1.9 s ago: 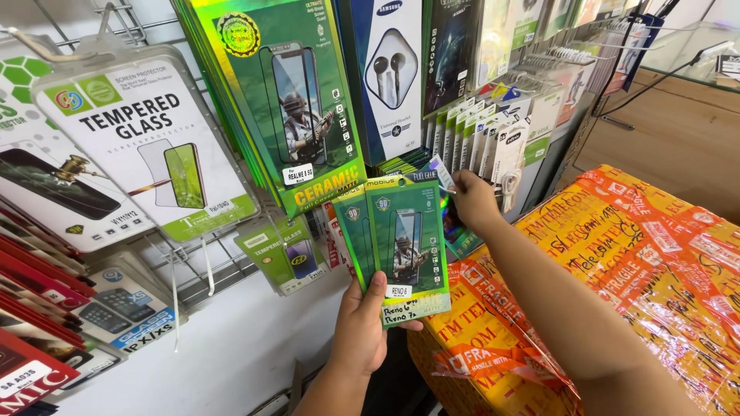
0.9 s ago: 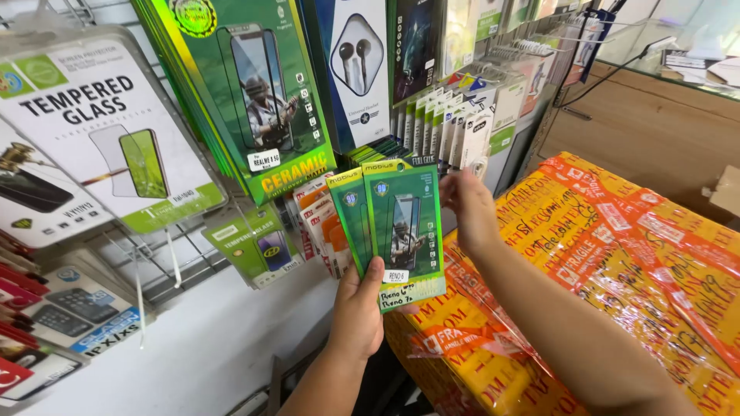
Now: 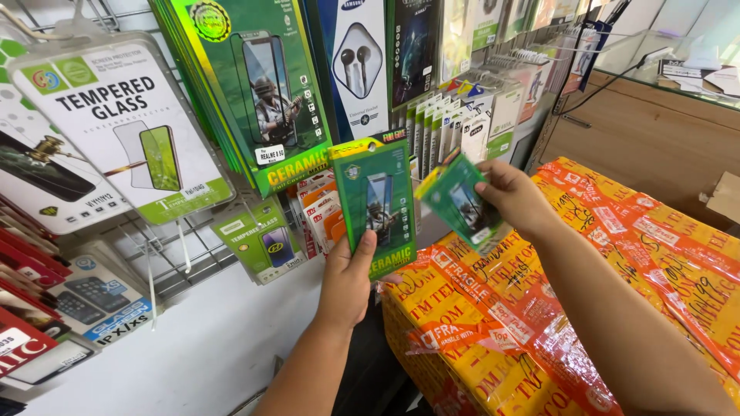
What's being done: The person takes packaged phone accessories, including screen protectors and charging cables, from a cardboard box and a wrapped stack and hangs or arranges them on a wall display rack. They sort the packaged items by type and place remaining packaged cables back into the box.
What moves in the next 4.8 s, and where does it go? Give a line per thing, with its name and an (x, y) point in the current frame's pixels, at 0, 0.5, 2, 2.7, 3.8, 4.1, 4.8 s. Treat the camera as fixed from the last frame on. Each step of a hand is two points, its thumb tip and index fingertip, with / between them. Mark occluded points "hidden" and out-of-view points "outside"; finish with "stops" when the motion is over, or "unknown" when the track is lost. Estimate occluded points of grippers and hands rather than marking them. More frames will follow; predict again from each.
green screen protector pack with handwritten label: (465, 205) (450, 208) hidden hidden hidden hidden hidden
green ceramic screen protector pack: (376, 208) (367, 232) (470, 194) (432, 203) hidden hidden hidden
green ceramic screen protector pack with gold seal: hidden hidden (382, 228) (375, 243) (414, 228) (467, 196) (428, 215)
left hand: (371, 233)/(388, 226) (360, 257)/(377, 249) (374, 252)/(391, 243) (365, 265)/(383, 260) (402, 249)/(418, 245) (431, 244)/(421, 215) (465, 252)/(430, 203)
right hand: (478, 184)/(472, 170) (456, 191)/(454, 181) (486, 181)/(478, 167) (438, 188)/(444, 181) (466, 193)/(445, 194) (490, 178)/(491, 172) (442, 198)/(440, 195)

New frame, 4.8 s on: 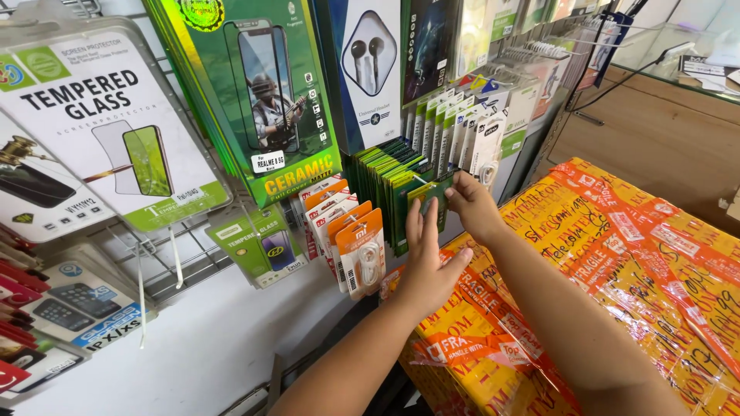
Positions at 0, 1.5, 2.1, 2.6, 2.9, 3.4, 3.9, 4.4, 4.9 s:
green ceramic screen protector pack with gold seal: (430, 210) (406, 206) stops
bunch of orange and white cable packs: (353, 245) (353, 245) (353, 245) (353, 245) (353, 245) (353, 245) (353, 245) (335, 264) (330, 272)
left hand: (469, 250)/(433, 198) (550, 296)/(535, 252) (547, 297)/(534, 256) (544, 295)/(531, 254) (542, 295)/(531, 254) (544, 304)/(530, 251) (410, 315)/(362, 261) (326, 274)/(280, 236) (333, 283)/(277, 238)
right hand: (444, 191)/(442, 188) (522, 282)/(524, 253) (518, 288)/(524, 258) (516, 285)/(522, 256) (515, 287)/(522, 257) (523, 285)/(526, 259) (409, 266)/(412, 208) (345, 266)/(337, 214) (338, 260)/(330, 225)

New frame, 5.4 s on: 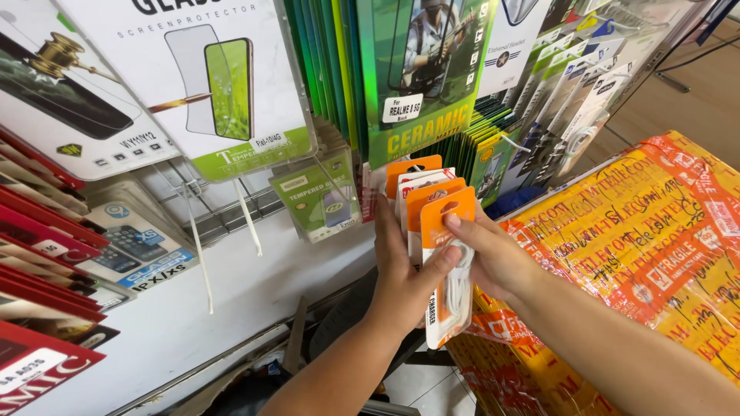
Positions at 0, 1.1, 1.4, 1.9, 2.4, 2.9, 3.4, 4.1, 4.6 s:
bunch of orange and white cable packs: (439, 252) (521, 293) (644, 314) outside outside outside (736, 312) stops
bunch of red and white cable packs: (447, 145) (447, 145) (447, 145) (447, 145) (447, 145) (447, 145) (447, 145) (383, 185) (389, 187)
left hand: (453, 250)/(380, 198) (562, 347)/(467, 228) (708, 353)/(614, 221) outside outside outside (630, 216)/(637, 202) (380, 184)/(341, 148) (373, 166)/(345, 146)
right hand: (455, 217)/(435, 187) (546, 294)/(524, 229) (694, 288)/(676, 233) outside outside outside outside (377, 181)/(368, 165) (377, 173)/(366, 156)

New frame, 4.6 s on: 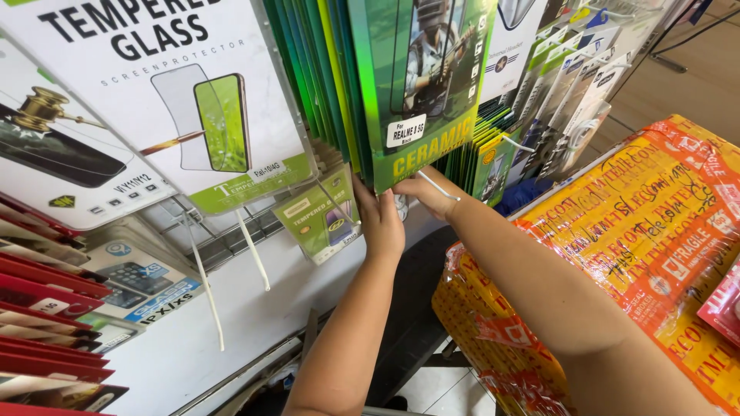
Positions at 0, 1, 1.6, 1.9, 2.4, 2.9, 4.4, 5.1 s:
bunch of red and white cable packs: (400, 202) (422, 226) (474, 261) (499, 269) (594, 287) outside (732, 226) outside
white metal display hook: (435, 185) hidden hidden (411, 165) (549, 147) outside outside (373, 164)
left hand: (383, 183)/(352, 163) (426, 221)/(359, 185) (496, 266)/(411, 215) (526, 282)/(436, 222) (632, 369)/(545, 246) outside outside/(731, 130) (383, 166)/(386, 151)
right hand: (386, 188)/(373, 170) (419, 192)/(403, 171) (480, 218)/(463, 184) (511, 230)/(488, 188) (616, 309)/(617, 233) outside outside (393, 187)/(393, 181)

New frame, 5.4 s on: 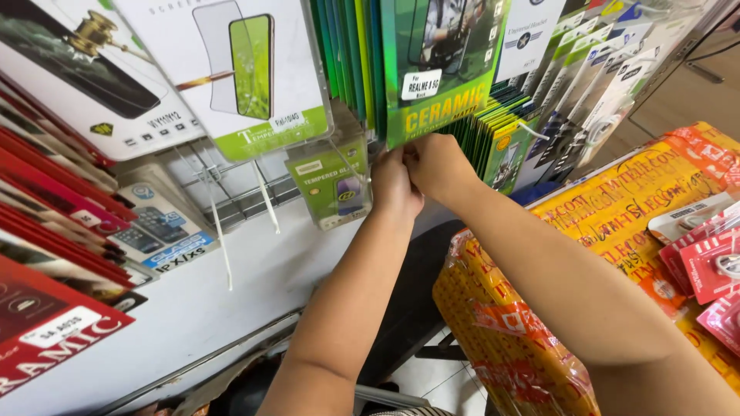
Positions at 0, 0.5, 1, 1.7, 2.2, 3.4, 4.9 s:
white metal display hook: (405, 150) (406, 149) (441, 174) stops
bunch of white, black and blue cable packs: (601, 98) (601, 98) (601, 98) (605, 106) (600, 97) (685, 121) (674, 312)
left hand: (400, 142)/(409, 137) (398, 146)/(408, 141) (566, 226)/(570, 195) (603, 99)/(542, 97) (598, 98)/(540, 96) (714, 125)/(613, 123) (619, 267)/(672, 288)
right hand: (408, 153)/(405, 148) (406, 155)/(407, 154) (657, 86)/outside (678, 77)/(617, 75) (671, 73)/(589, 84) outside/(678, 104) (676, 317)/(698, 239)

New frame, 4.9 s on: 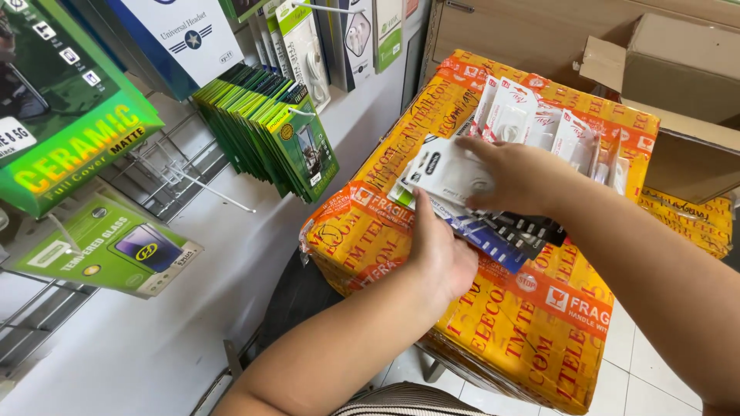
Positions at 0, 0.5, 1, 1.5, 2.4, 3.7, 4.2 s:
bunch of white, black and blue cable packs: (480, 202) (481, 202) (432, 240) stops
bunch of white and green cable packs: (295, 52) (295, 52) (295, 52) (291, 37) (304, 32) (357, 36) (386, 41)
left hand: (414, 191)/(465, 187) (430, 194)/(481, 207) (386, 98)/(376, 85) (333, 45)/(282, 57) (289, 41)/(261, 52) (371, 33)/(332, 70) (395, 39)/(362, 76)
right hand: (465, 210)/(458, 141) (492, 155)/(499, 123) (488, 54)/(491, 47) (343, 33)/(329, 38) outside/(295, 19) outside/(356, 20) outside/(387, 29)

